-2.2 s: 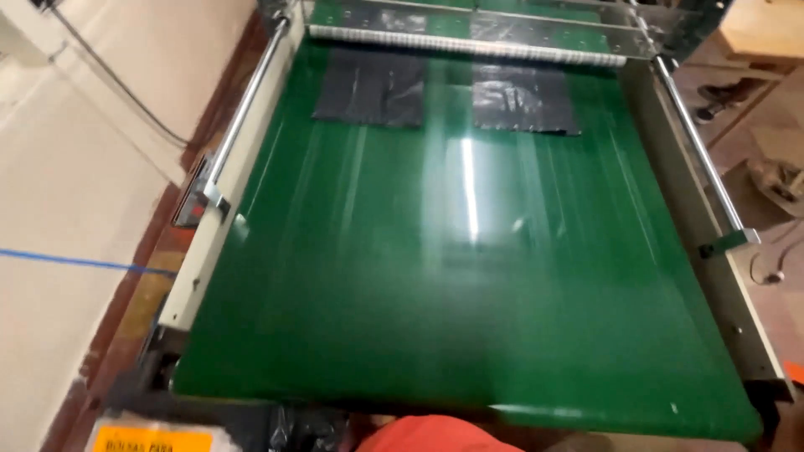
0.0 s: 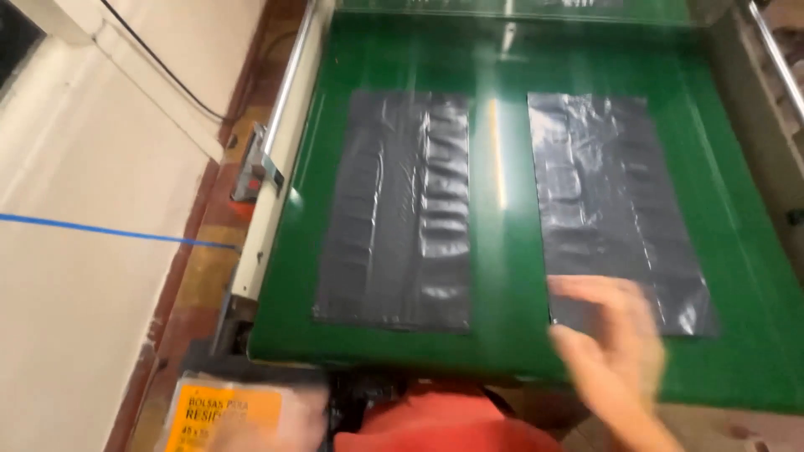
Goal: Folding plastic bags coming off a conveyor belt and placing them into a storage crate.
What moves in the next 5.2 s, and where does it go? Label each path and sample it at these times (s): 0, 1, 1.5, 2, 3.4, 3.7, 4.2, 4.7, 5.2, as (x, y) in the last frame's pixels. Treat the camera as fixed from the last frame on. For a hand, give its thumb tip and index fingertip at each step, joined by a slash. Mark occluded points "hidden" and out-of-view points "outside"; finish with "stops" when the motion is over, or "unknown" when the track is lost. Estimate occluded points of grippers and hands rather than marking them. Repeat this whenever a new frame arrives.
black plastic bag: (400, 207) (393, 222) (399, 251) (410, 219) (402, 236) (394, 241) (414, 274) (430, 263) (424, 266)
black plastic bag: (609, 207) (609, 207) (609, 207) (609, 207) (609, 207) (609, 207) (609, 207) (609, 207) (590, 221)
left hand: (352, 431)/(345, 366) (342, 316)/(348, 302) (346, 240)/(343, 232) (357, 165)/(353, 164) (412, 241)/(409, 210) (379, 276)/(368, 232) (401, 293)/(392, 302) (404, 258)/(386, 264) (565, 332)/(561, 295)
right hand: (549, 332)/(546, 299) (462, 309)/(473, 274) (492, 266)/(491, 282) (459, 167)/(475, 159) (385, 240)/(396, 206) (432, 237)/(451, 201) (414, 317)/(403, 309) (456, 291)/(459, 289) (680, 306)/(727, 315)

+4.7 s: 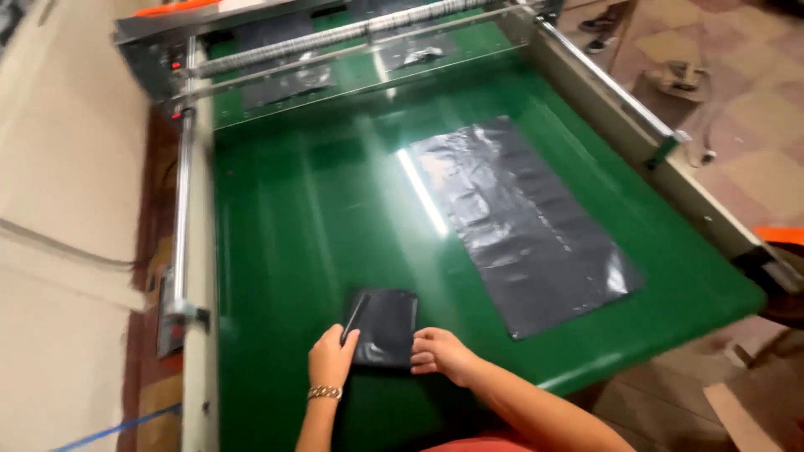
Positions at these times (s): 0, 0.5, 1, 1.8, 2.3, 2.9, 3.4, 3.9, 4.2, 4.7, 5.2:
black plastic bag: (518, 220) (503, 225) (506, 218) (514, 293) (505, 301) (510, 297) (510, 309) (525, 313) (523, 315) (524, 311) (534, 305)
left hand: (357, 334)/(341, 347) (524, 337)/(505, 305) (585, 332)/(553, 298) (473, 253)/(466, 250) (448, 255)/(447, 255) (503, 266)/(495, 260) (438, 295)/(482, 286) (502, 318)/(489, 301) (540, 329)/(517, 292) (521, 365)/(517, 364) (515, 271)/(526, 305)
right hand: (417, 344)/(419, 340) (603, 268)/(639, 259) (616, 238)/(623, 222) (585, 239)/(589, 238) (535, 219)/(537, 205) (522, 230)/(521, 213) (608, 282)/(593, 277) (591, 306)/(574, 281) (532, 309)/(532, 271) (542, 365)/(526, 329) (571, 328)/(559, 329)

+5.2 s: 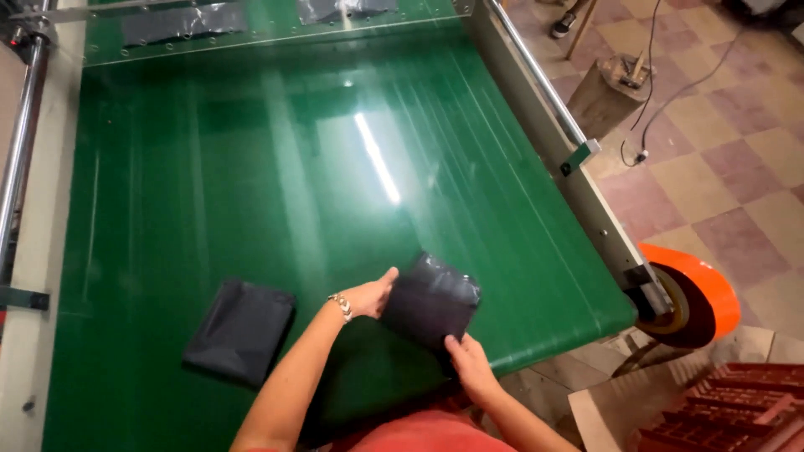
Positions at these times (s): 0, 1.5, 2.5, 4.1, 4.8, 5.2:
black plastic bag: (430, 303) (252, 321) (317, 412) outside hidden hidden
left hand: (399, 274)/(410, 307) (221, 305)/(209, 310) (301, 395)/(302, 378) unknown
right hand: (447, 337)/(439, 335) (269, 328)/(275, 313) (335, 422)/(312, 378) outside outside (344, 430)/(343, 408)

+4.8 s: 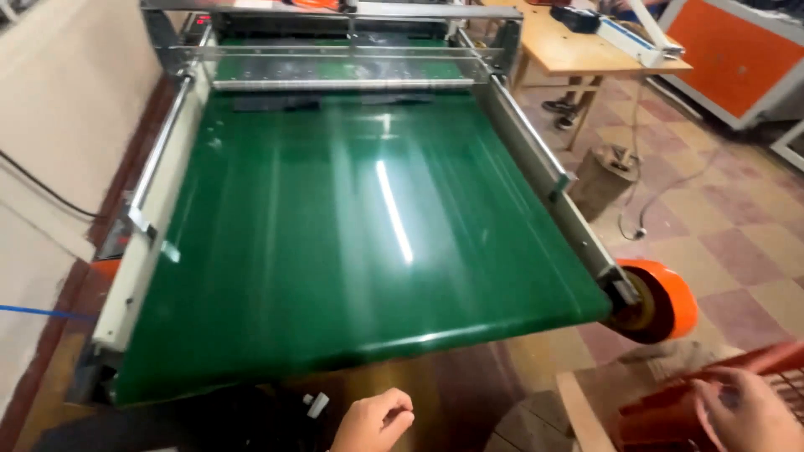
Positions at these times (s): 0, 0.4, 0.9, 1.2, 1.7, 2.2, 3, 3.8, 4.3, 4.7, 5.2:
black plastic bag: (276, 100) (276, 100) (276, 100) (276, 100) (246, 225) (264, 237) (289, 241) (269, 235) (282, 246) (286, 259) (293, 266)
left hand: (409, 416)/(406, 417) (320, 382)/(316, 378) (304, 358)/(284, 317) (318, 357)/(292, 309) (291, 302)/(289, 296) (200, 359)/(212, 336) (237, 201)/(233, 201) (197, 225)/(242, 236) (277, 246)/(266, 231) (269, 263)/(245, 236) (271, 304)/(272, 306)
right hand: (689, 384)/(700, 377) (376, 319)/(375, 309) (354, 293)/(354, 286) (338, 288)/(338, 283) (322, 287)/(306, 261) (356, 314)/(331, 301) (335, 205)/(342, 204) (327, 230)/(321, 224) (285, 248)/(288, 231) (310, 249)/(320, 217) (273, 308)/(264, 301)

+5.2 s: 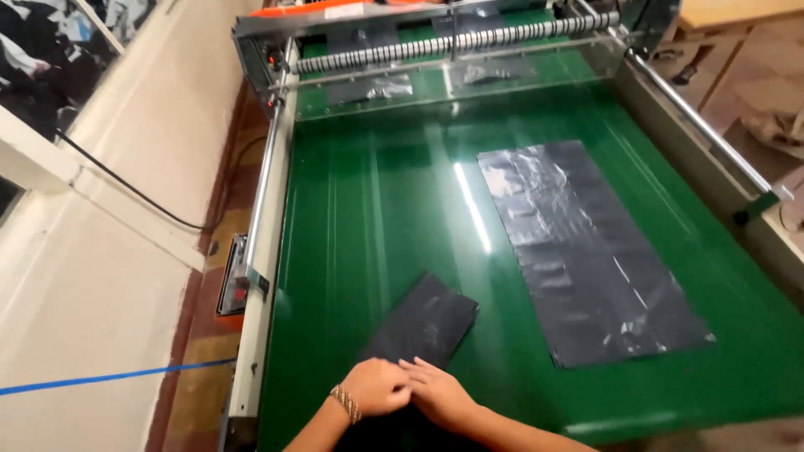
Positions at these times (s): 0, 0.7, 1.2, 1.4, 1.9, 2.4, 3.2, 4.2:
black plastic bag: (580, 249) (580, 249) (561, 249) (570, 248) (574, 284) (547, 303) (547, 292) (567, 302)
left hand: (403, 387)/(402, 386) (393, 329)/(382, 335) (608, 394)/(598, 344) (612, 388)/(588, 333) (564, 382)/(553, 378) (503, 245)/(495, 242) (530, 256)/(540, 262) (542, 335)/(544, 341)
right hand: (407, 394)/(395, 384) (526, 353)/(518, 346) (674, 327)/(693, 336) (684, 313)/(686, 313) (730, 375)/(699, 345) (610, 251)/(614, 242) (587, 230)/(584, 220) (607, 345)/(579, 314)

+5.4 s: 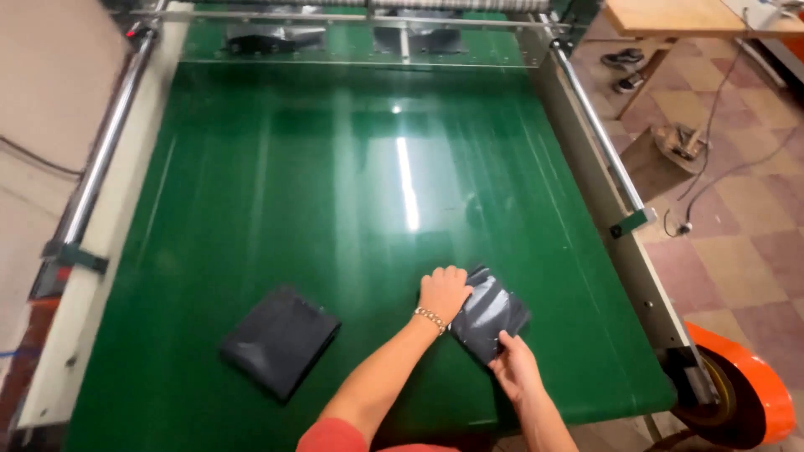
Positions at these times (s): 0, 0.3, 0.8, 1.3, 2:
black plastic bag: (487, 314) (471, 329) (278, 335) (286, 341) outside
left hand: (475, 291)/(458, 284) (453, 328)/(435, 324) (254, 311)/(239, 312) (283, 316)/(270, 301) outside
right hand: (501, 332)/(501, 330) (486, 339)/(493, 329) (306, 337)/(317, 321) (304, 345)/(318, 307) outside

